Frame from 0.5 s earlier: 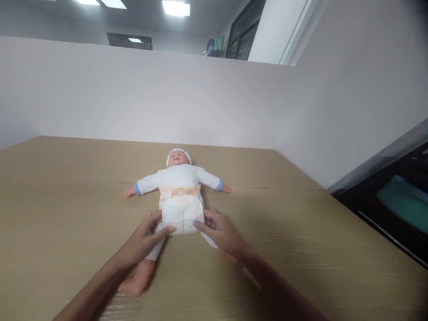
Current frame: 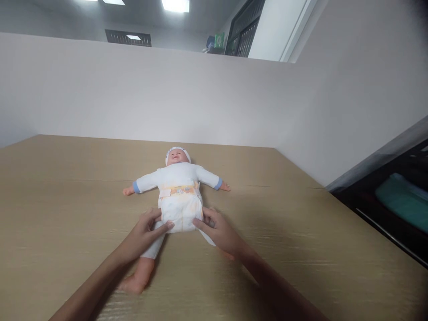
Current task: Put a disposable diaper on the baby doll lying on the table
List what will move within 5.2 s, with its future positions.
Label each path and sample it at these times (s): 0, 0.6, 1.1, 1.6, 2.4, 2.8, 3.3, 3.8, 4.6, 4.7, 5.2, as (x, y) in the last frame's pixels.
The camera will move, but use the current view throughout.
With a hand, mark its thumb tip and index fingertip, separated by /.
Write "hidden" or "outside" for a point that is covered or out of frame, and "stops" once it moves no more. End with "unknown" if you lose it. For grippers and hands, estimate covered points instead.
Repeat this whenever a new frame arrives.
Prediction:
left hand: (171, 223)/(173, 222) (176, 236)/(171, 229) (165, 234)/(168, 228) (162, 235)/(169, 227) (172, 229)/(173, 218) (170, 222)/(171, 216) (163, 216)/(164, 212) (156, 199)/(157, 191) (167, 191)/(160, 193) (166, 192)/(161, 193) (170, 185)/(169, 189)
right hand: (193, 220)/(194, 224) (186, 232)/(193, 231) (192, 232)/(197, 230) (195, 227)/(196, 226) (191, 227)/(193, 227) (194, 220)/(195, 218) (197, 221)/(201, 212) (199, 195)/(201, 186) (194, 186)/(197, 188) (194, 188)/(195, 189) (193, 180)/(199, 187)

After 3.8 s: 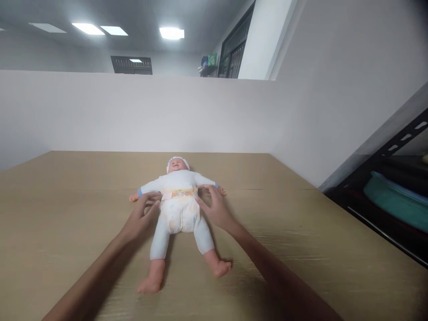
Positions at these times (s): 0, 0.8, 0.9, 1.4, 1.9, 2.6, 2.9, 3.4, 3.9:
left hand: (159, 203)/(160, 197) (168, 195)/(162, 198) (168, 196)/(164, 198) (171, 190)/(171, 195) unknown
right hand: (197, 198)/(198, 190) (192, 191)/(196, 192) (192, 192)/(194, 193) (191, 186)/(198, 192) (196, 187)/(198, 195) (196, 191)/(195, 197) (195, 190)/(196, 195) (196, 208)/(190, 193) (204, 199)/(201, 185)

